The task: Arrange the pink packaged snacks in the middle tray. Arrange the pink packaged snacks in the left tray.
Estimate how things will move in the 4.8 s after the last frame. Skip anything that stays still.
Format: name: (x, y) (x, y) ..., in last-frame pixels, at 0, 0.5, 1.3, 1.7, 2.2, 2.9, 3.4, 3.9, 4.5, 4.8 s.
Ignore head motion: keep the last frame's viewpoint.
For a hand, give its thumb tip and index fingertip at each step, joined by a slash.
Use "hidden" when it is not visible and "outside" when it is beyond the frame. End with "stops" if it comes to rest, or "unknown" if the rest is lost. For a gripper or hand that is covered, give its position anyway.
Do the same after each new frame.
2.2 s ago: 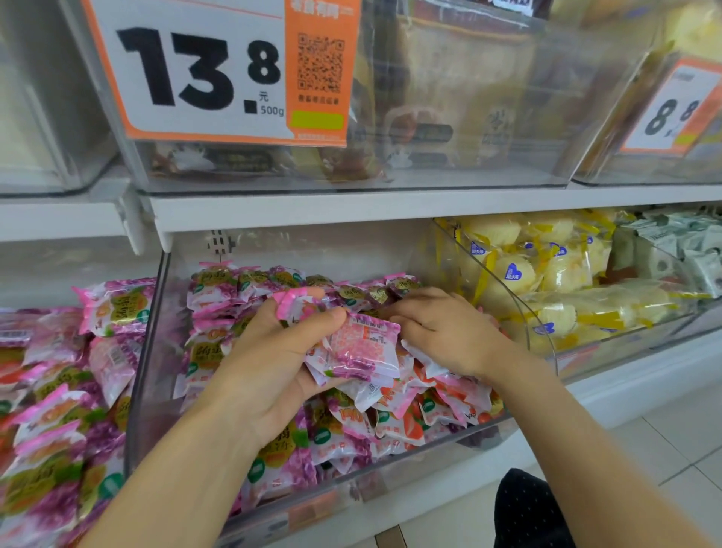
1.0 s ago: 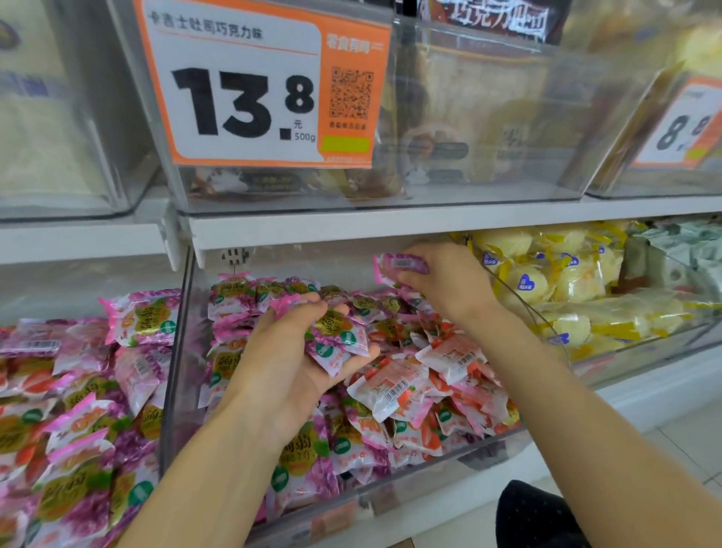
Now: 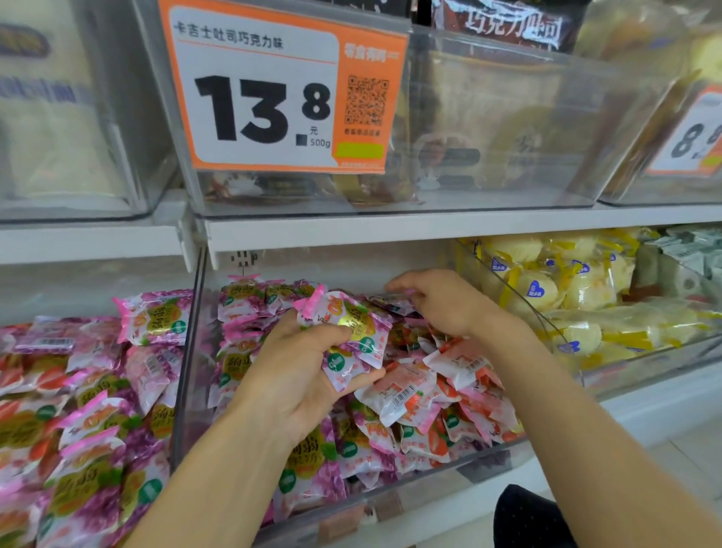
small bunch of pink grape jelly packets: (347, 331) (355, 334) (369, 311) (415, 273) (398, 300) hidden hidden hidden hidden hidden
bunch of pink grape jelly packets: (156, 318) (156, 318) (156, 318) (156, 318) (156, 318) (175, 317) (185, 316) (179, 327) (74, 311) (178, 327)
left hand: (361, 330)/(342, 296) (363, 334)/(340, 301) (359, 299)/(374, 288) (349, 309)/(341, 286) (351, 312)/(343, 289) (142, 337)/(182, 303) (167, 307)/(152, 269) (171, 338)/(168, 306) (91, 315)/(74, 323) (181, 334)/(163, 313)
right hand: (417, 293)/(385, 281) (404, 313)/(392, 292) (365, 330)/(357, 320) (415, 276)/(424, 270) (426, 273)/(411, 256) (277, 340)/(242, 325) (282, 298)/(264, 290) (293, 306)/(277, 292) (285, 314)/(266, 300) (287, 307)/(270, 295)

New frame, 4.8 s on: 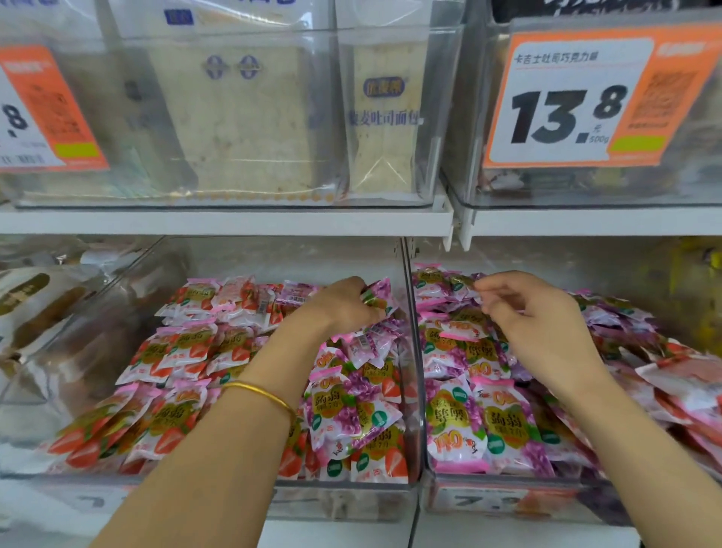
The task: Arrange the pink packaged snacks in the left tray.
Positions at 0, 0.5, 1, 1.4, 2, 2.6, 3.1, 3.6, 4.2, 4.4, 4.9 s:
bunch of pink grape jelly packets: (376, 301) (364, 291) (474, 327) (535, 314) (528, 315) (515, 308) (515, 317) (541, 332) (541, 327) (541, 329) (541, 314)
left hand: (385, 306)/(366, 288) (390, 281)/(391, 280) (508, 318)/(533, 314) (548, 309)/(499, 299) (538, 309)/(497, 299) (512, 294)/(520, 294) (525, 301)/(473, 289) (544, 317)/(473, 294) (547, 316)/(517, 292) (537, 318)/(526, 299) (505, 291)/(452, 277)
right hand: (487, 294)/(471, 280) (496, 292)/(476, 284) (517, 326)/(477, 307) (582, 315)/(586, 293) (576, 304)/(570, 289) (523, 321)/(539, 285) (549, 321)/(563, 280) (583, 327)/(576, 320) (582, 318)/(564, 301) (581, 317)/(570, 300) (604, 286)/(617, 283)

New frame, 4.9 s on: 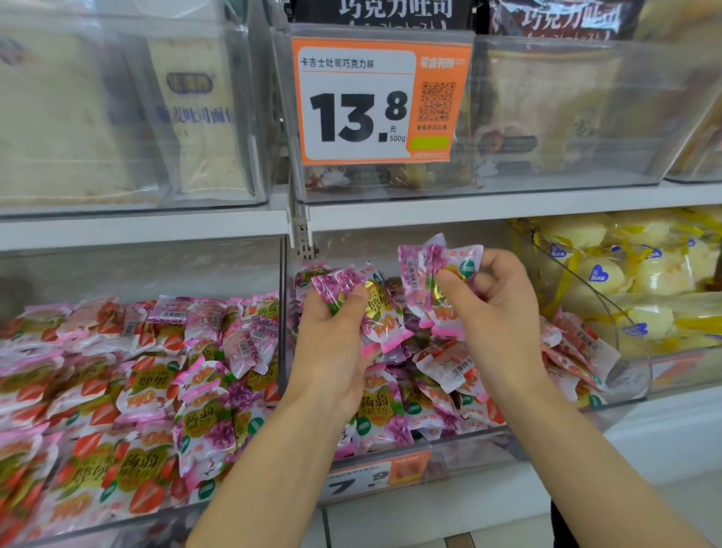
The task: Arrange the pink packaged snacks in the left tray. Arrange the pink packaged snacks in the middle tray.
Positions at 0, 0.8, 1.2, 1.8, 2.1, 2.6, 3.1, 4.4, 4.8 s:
bunch of pink grape jelly packets: (400, 299) (394, 312) (417, 298) (432, 269) (442, 270) (447, 282) (419, 285) hidden hidden
stack of pink grape jelly packets: (249, 343) (249, 343) (249, 343) (249, 343) (249, 343) (249, 343) (249, 343) (198, 290) (290, 303)
left hand: (365, 282)/(326, 273) (414, 298)/(359, 283) (414, 255)/(382, 248) (373, 285)/(367, 260) (374, 281)/(367, 255) (379, 282)/(371, 254) (381, 291)/(376, 258) (180, 311)/(180, 279) (256, 312)/(260, 280)
right hand: (439, 269)/(448, 265) (414, 294)/(408, 292) (424, 282)/(409, 266) (432, 252)/(441, 247) (439, 254)/(444, 256) (470, 259)/(475, 238) (436, 274)/(436, 268) (324, 276)/(303, 268) (285, 284)/(272, 291)

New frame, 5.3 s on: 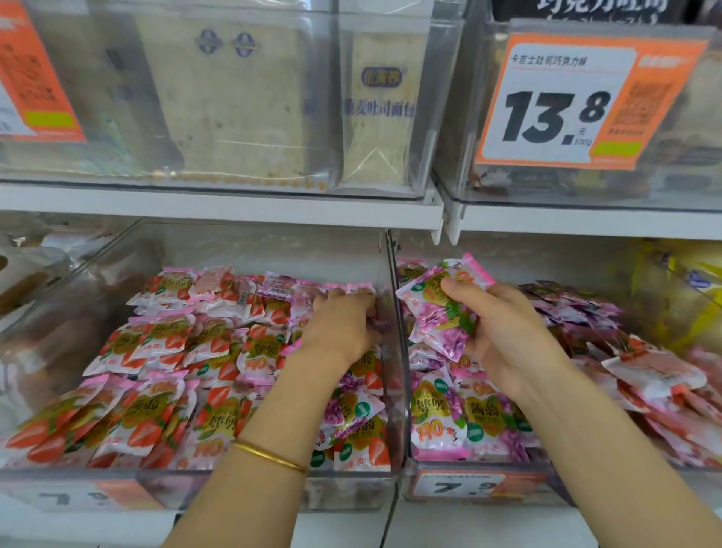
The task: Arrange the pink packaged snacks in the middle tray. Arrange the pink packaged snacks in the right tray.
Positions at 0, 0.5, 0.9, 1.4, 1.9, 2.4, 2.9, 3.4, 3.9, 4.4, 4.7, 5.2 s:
stack of pink grape jelly packets: (444, 303) (439, 310) (444, 308) (447, 306) (455, 312) (615, 377) (636, 322) (634, 315) (642, 316) (551, 276) (549, 277) (565, 281)
pink grape jelly packet: (276, 288) hidden hidden hidden (324, 268) (470, 316) (542, 303) (540, 296) (548, 301) hidden hidden hidden
left hand: (379, 334)/(371, 313) (315, 308)/(304, 295) (322, 304)/(301, 285) (291, 300)/(300, 279) (312, 295)/(312, 276) (519, 359)/(529, 340) (572, 324)/(525, 308) (575, 326)/(562, 303) (536, 305)/(516, 296) (497, 306)/(496, 281) (496, 309)/(498, 283) (500, 309)/(502, 283)
right hand: (434, 282)/(433, 282) (428, 287)/(429, 282) (431, 288)/(428, 287) (431, 287)/(427, 283) (435, 290)/(433, 287) (562, 324)/(482, 294) (598, 299)/(571, 297) (608, 300)/(587, 285) (582, 305)/(587, 290) (535, 263)/(554, 254) (538, 258)/(548, 254) (561, 261)/(582, 258)

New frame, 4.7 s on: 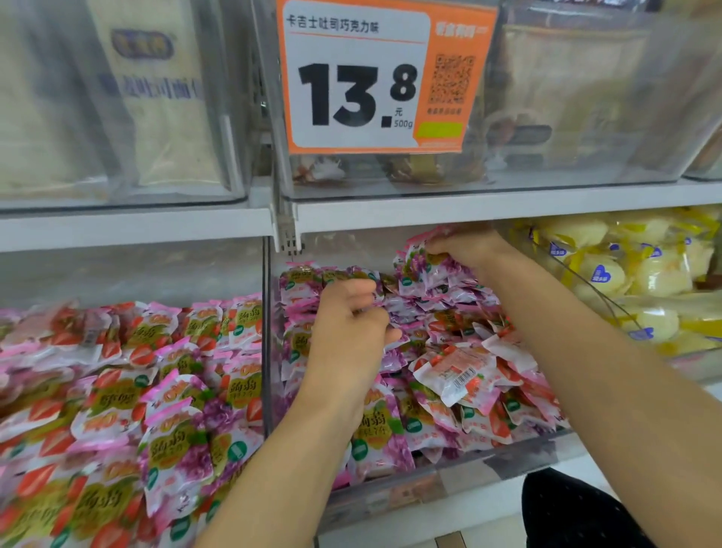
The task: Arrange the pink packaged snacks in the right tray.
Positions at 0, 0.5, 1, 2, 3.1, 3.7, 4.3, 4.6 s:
stack of pink grape jelly packets: (429, 266) (447, 266) (450, 270) (442, 276) (478, 282) stops
pink grape jelly packet: hidden hidden hidden hidden (355, 313) (395, 266) (395, 277) (395, 277)
left hand: (376, 308)/(377, 280) (379, 307)/(380, 279) (389, 305)/(386, 278) (374, 296)/(372, 270) (331, 325)/(316, 274) (342, 327)/(331, 280) (298, 279)/(303, 260) (318, 288)/(311, 265)
right hand: (424, 246)/(435, 240) (447, 245)/(466, 240) (446, 251)/(461, 248) (449, 253)/(449, 256) (359, 295)/(388, 332) (396, 252)/(405, 261) (343, 349)/(353, 304) (340, 333)/(351, 302)

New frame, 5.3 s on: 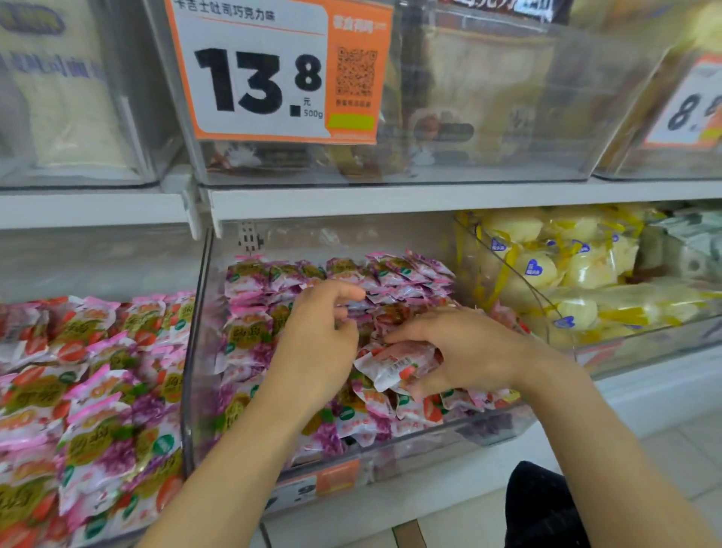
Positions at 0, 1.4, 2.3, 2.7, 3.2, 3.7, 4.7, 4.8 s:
bunch of pink strawberry jelly packets: (397, 365) (365, 281) (338, 307) (342, 305) (351, 295) (321, 300) (317, 293) (309, 293)
pink strawberry jelly packet: (435, 336) (435, 336) (437, 338) (437, 294) (390, 332) (344, 306) (334, 298) (326, 299)
pink strawberry jelly packet: hidden (402, 372) (402, 372) (402, 372) (402, 372) (390, 366) (367, 300) (358, 302)
left hand: (348, 312)/(371, 286) (361, 307)/(357, 293) (358, 299)/(355, 293) (362, 303)/(362, 286) (372, 298)/(375, 289) (350, 299)/(340, 284) (369, 296)/(349, 276) (363, 300)/(341, 279)
right hand: (402, 387)/(374, 329) (387, 282)/(377, 271) (422, 373)/(413, 318) (436, 275)/(438, 296) (389, 321)/(388, 290) (372, 364)/(386, 335) (382, 285)/(404, 305) (378, 288)/(392, 309)

